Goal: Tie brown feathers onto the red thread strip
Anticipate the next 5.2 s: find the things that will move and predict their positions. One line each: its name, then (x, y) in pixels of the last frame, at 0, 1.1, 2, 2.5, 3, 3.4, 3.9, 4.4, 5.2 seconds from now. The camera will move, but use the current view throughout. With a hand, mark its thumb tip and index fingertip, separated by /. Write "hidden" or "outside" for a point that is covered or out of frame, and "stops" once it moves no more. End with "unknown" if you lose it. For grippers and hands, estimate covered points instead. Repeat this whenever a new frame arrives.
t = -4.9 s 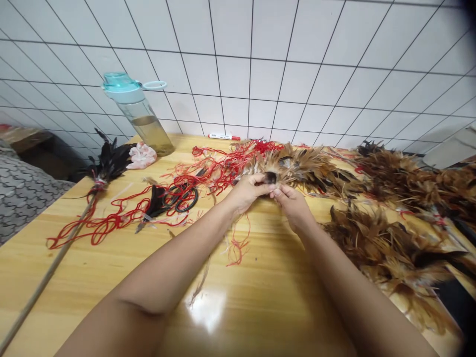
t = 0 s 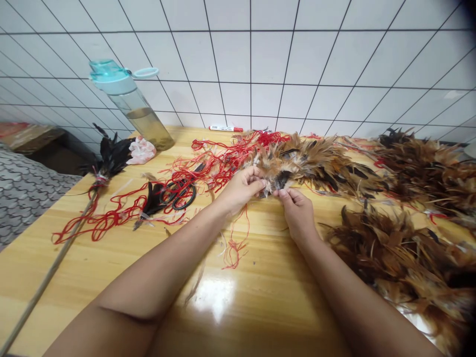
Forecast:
small bunch of brown feathers: (283, 179) (289, 179) (294, 177) (283, 183) (284, 183) (291, 180) (290, 180) (288, 180) (294, 178)
left hand: (270, 182)/(265, 180) (264, 179)/(266, 172) (268, 186)/(268, 188) (276, 188)/(273, 188) (278, 187)/(274, 189) (271, 183)/(273, 184) (271, 187)/(273, 190) (277, 185)/(272, 185) (274, 183)/(275, 181)
right hand: (281, 189)/(274, 195) (281, 188)/(279, 194) (287, 184)/(284, 193) (276, 192)/(278, 202) (276, 192)/(278, 202) (284, 188)/(282, 195) unknown

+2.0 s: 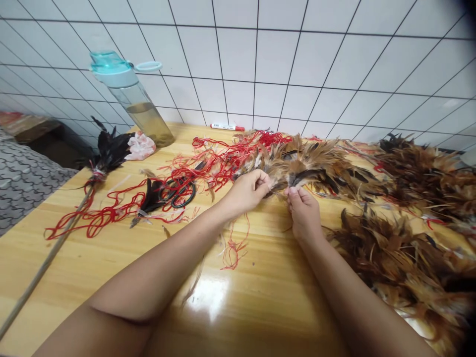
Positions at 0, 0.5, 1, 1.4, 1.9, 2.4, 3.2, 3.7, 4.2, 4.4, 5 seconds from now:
small bunch of brown feathers: (297, 178) (286, 184) (287, 184) (294, 181) (292, 182) (291, 182) (296, 180) (297, 179) (299, 178) (296, 179) (291, 182)
left hand: (270, 187)/(270, 189) (278, 189)/(275, 189) (281, 188)/(276, 190) (274, 184)/(276, 185) (273, 188)/(275, 191) (280, 186)/(274, 186) (277, 184)/(277, 182) (258, 195)/(266, 197) (266, 178)/(269, 180) (274, 178)/(268, 182) (277, 185)/(275, 188)
right hand: (290, 186)/(286, 194) (278, 194)/(279, 203) (278, 193)/(280, 203) (286, 189)/(283, 196) unknown

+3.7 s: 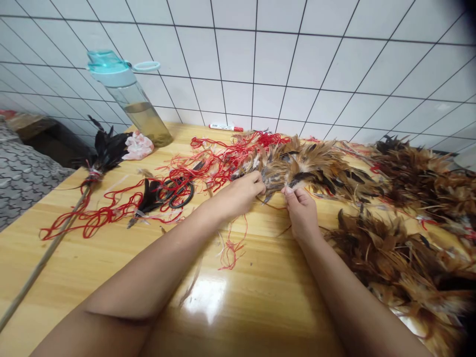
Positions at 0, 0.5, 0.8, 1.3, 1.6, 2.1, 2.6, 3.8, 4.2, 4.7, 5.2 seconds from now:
small bunch of brown feathers: (295, 180) (296, 179) (294, 180) (288, 183) (282, 181) (281, 181) (281, 183) (282, 179) (284, 178) (284, 179) (280, 186)
left hand: (256, 196)/(264, 197) (263, 179)/(267, 180) (272, 179)/(266, 183) (275, 185)/(272, 188) (275, 188)/(274, 192) (279, 193)/(272, 199) (280, 194)/(271, 194) (280, 192)/(274, 192) (278, 191)/(279, 194) (282, 190)/(275, 193) (276, 196)/(273, 206)

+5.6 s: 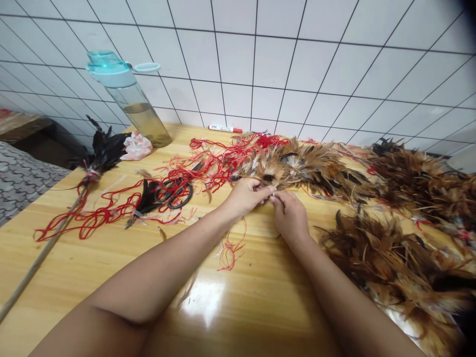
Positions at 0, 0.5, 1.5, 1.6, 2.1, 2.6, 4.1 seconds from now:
small bunch of brown feathers: (271, 183) (272, 184) (288, 177) (287, 177) (282, 182) (278, 184) hidden
left hand: (277, 189)/(269, 197) (277, 195)/(274, 197) (271, 186)/(268, 184) (275, 187)/(271, 184) (273, 194)/(269, 194) (275, 195)/(268, 196) (259, 185)/(261, 184)
right hand: (274, 197)/(268, 199) (270, 198)/(268, 202) (284, 187)/(285, 195) (284, 187)/(284, 196) (281, 193)/(276, 199) (277, 195)/(273, 203) unknown

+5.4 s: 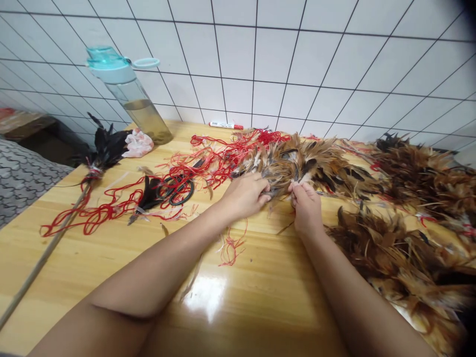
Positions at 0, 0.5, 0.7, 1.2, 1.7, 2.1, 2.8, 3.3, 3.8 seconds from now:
small bunch of brown feathers: hidden hidden hidden (291, 175) (282, 179) (281, 179) (278, 176) (282, 174) (275, 179)
left hand: (268, 196)/(266, 194) (264, 184)/(261, 188) (265, 182)/(261, 186) (266, 184)/(261, 186) (277, 189)/(272, 189) (276, 188)/(272, 189) (277, 189)/(273, 189) (275, 184)/(271, 181) (277, 190)/(279, 188)

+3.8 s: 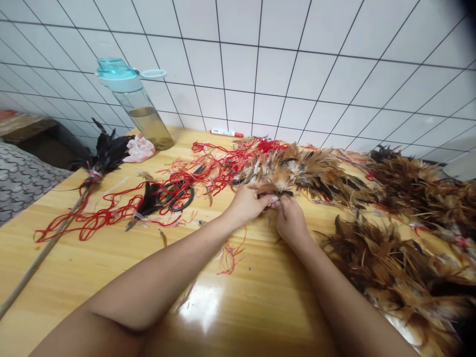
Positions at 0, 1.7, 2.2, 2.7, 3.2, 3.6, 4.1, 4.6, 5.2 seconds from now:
small bunch of brown feathers: (274, 187) hidden hidden (287, 184) (278, 187) (280, 185) (289, 184) (290, 185) (281, 185)
left hand: (276, 198)/(278, 196) (277, 215)/(268, 214) (266, 210)/(268, 213) (276, 196)/(274, 195) (278, 195)/(272, 195) (270, 191)/(269, 190) (261, 205)/(259, 205) (272, 194)/(266, 193) (277, 195)/(272, 193)

